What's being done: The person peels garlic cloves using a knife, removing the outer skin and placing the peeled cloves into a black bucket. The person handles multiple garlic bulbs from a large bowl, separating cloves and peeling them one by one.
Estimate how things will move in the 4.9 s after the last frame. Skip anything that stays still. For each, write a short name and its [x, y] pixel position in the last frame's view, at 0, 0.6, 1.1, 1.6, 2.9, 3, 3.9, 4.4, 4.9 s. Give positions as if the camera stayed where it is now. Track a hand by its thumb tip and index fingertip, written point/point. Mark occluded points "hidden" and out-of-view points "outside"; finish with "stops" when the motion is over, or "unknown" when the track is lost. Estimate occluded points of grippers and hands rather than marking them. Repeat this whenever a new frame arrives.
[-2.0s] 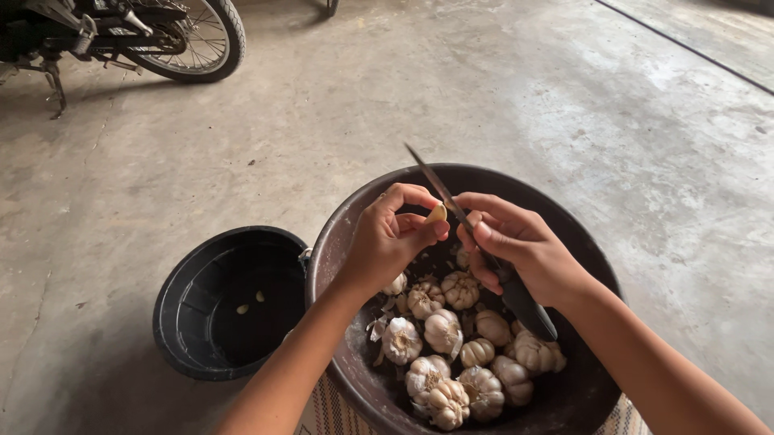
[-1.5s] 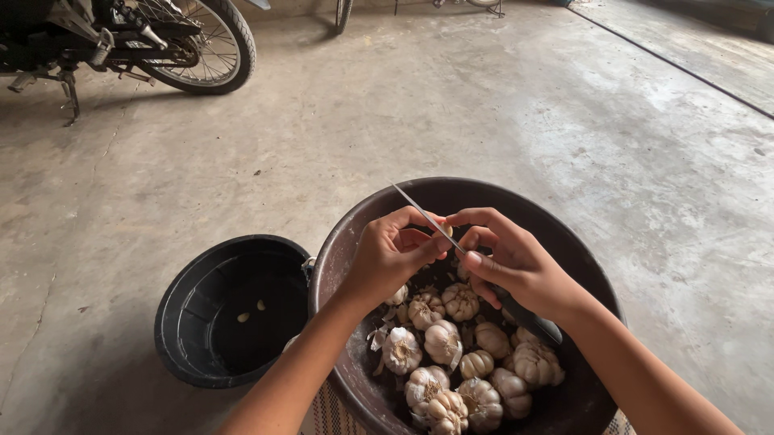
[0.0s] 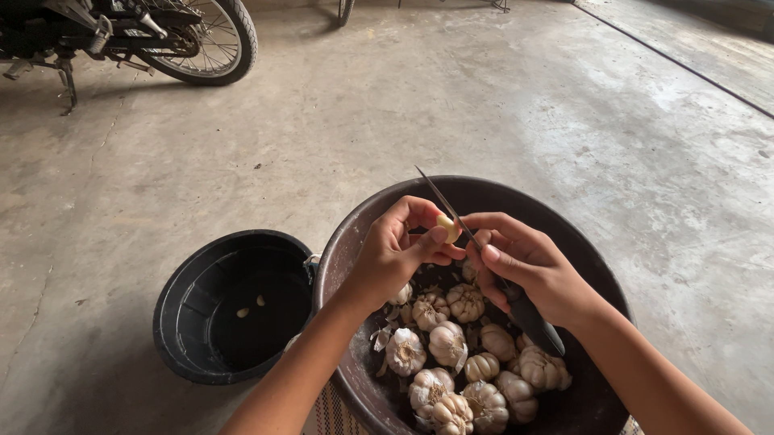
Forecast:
left hand: [444, 228]/[443, 222] [439, 226]/[439, 220] [437, 223]/[436, 219] [443, 232]/[438, 220] [439, 224]/[440, 213] [440, 223]/[439, 215] [442, 231]/[456, 215] [443, 231]/[459, 230] [441, 231]/[458, 221]
right hand: [484, 247]/[456, 226] [482, 250]/[453, 225] [482, 251]/[452, 230] [476, 256]/[451, 225] [477, 259]/[451, 223] [479, 255]/[452, 223] [475, 262]/[462, 222] [475, 256]/[453, 224] [493, 237]/[464, 216]

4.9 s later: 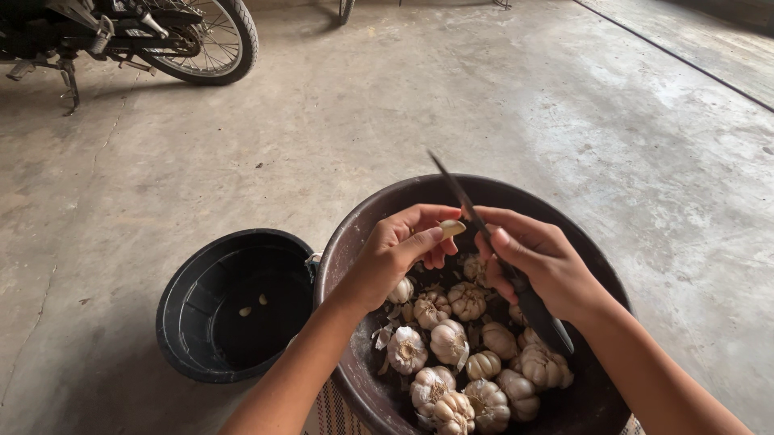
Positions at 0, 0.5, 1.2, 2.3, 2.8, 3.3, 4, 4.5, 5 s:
black-handled knife: [499, 253] [486, 260] [485, 266] [504, 249] [493, 261] [504, 253] [510, 261] [520, 244] [525, 241]
garlic clove: [451, 228] [449, 229] [449, 226] [447, 221] [447, 223] [448, 224] [353, 267] [295, 294] [295, 294]
left hand: [442, 229]/[459, 219] [444, 229]/[444, 228] [446, 235]/[441, 227] [446, 230]/[439, 225] [435, 221]/[440, 222] [433, 223]/[448, 219] [276, 203]/[256, 192] [449, 239]/[440, 227] [395, 313]/[399, 298]
right hand: [493, 234]/[465, 214] [477, 255]/[457, 224] [477, 259]/[456, 218] [497, 230]/[475, 213] [483, 253]/[461, 221] [494, 231]/[468, 215] [492, 235]/[487, 208] [509, 212]/[513, 206] [508, 214]/[517, 200]

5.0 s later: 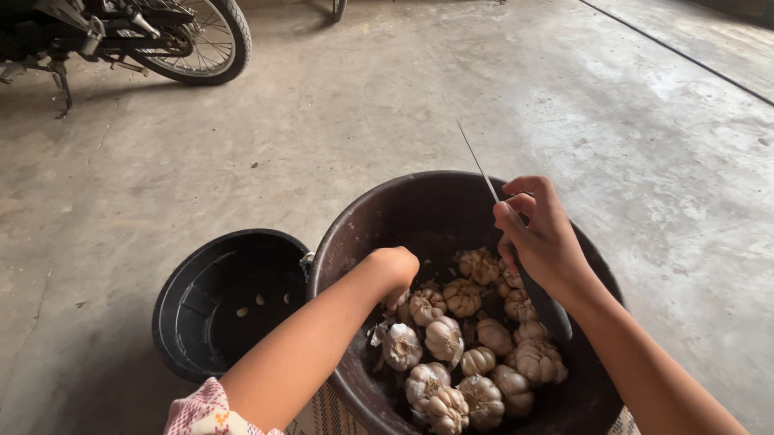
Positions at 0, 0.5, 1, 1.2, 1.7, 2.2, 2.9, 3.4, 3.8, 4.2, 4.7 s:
black-handled knife: [514, 233] [514, 239] [507, 241] [499, 244] [505, 234] [506, 239] [485, 248] [480, 248] stops
garlic bulb: [398, 297] [448, 243] [442, 241] [449, 246] [442, 247] [432, 292] [403, 323] stops
garlic clove: hidden hidden hidden hidden [465, 243] [464, 236] [444, 218] [443, 210] stops
left hand: [387, 308]/[391, 293] [442, 250]/[462, 232] [469, 279]/[452, 231] [472, 281]/[451, 236] [464, 280]/[455, 232] [458, 316]/[451, 251] [453, 225]/[453, 212] [448, 214]/[442, 211] [449, 215]/[442, 208] [448, 215]/[440, 209] [449, 214]/[434, 205]
right hand: [496, 207]/[505, 193] [475, 228]/[470, 232] [468, 233]/[466, 240] [457, 257]/[468, 250] [470, 242]/[468, 245] [468, 237]/[470, 207] [486, 216]/[468, 221] [477, 225]/[448, 211] [478, 223]/[452, 206] stops

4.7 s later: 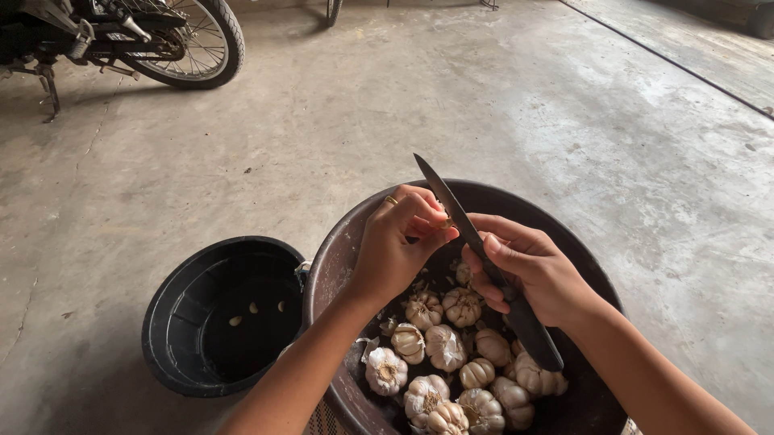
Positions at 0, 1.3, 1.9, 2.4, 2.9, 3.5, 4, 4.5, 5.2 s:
black-handled knife: [487, 262] [482, 264] [485, 262] [483, 263] [491, 259] [498, 249] [513, 255] [490, 266] [505, 252]
right hand: [487, 238]/[455, 218] [475, 256]/[460, 211] [475, 253]/[453, 216] [476, 254]/[453, 214] [488, 244]/[462, 210] [504, 237]/[481, 200] [508, 234]/[485, 219] [479, 251]/[461, 221] [501, 231]/[479, 209]

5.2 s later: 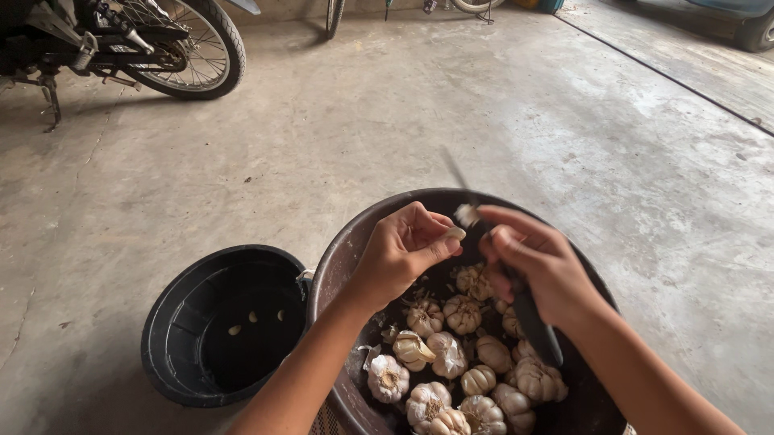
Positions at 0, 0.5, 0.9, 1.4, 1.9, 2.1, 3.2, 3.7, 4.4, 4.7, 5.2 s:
black-handled knife: [501, 257] [493, 267] [485, 272] [486, 267] [497, 255] [504, 248] [484, 273] [486, 272] [485, 268] [487, 263] [491, 266]
left hand: [454, 241]/[445, 234] [451, 238]/[443, 217] [453, 242]/[449, 231] [452, 243]/[448, 227] [454, 244]/[451, 218] [450, 239]/[453, 220] [450, 238]/[443, 219] [447, 239]/[443, 224] [448, 236]/[440, 224] [447, 233]/[441, 218] [441, 229]/[444, 213]
right hand: [497, 238]/[474, 216] [489, 250]/[490, 243] [477, 264]/[456, 228] [481, 255]/[455, 234] [497, 238]/[469, 219] [508, 228]/[483, 208] [471, 263]/[454, 228] [475, 261]/[454, 229] [472, 257]/[454, 225] [480, 251]/[458, 221] [479, 247]/[476, 239]

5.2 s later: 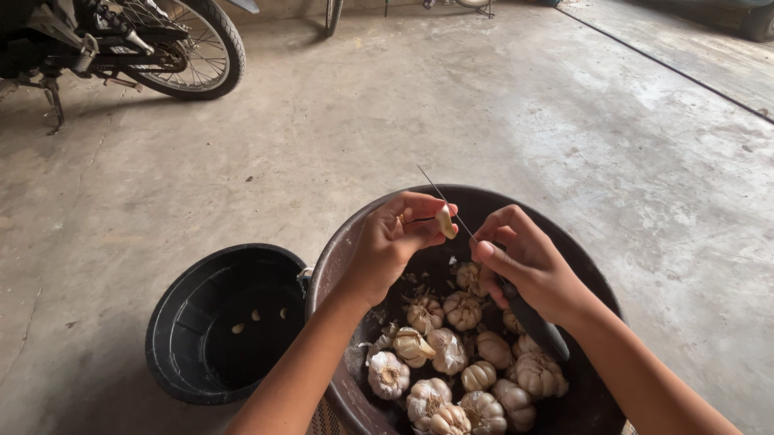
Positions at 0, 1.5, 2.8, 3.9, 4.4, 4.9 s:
left hand: [442, 225]/[445, 209] [454, 242]/[455, 225] [451, 240]/[444, 223] [454, 242]/[435, 230] stops
right hand: [480, 243]/[478, 235] [487, 245]/[464, 229] [483, 251]/[470, 231] [475, 252]/[452, 221] stops

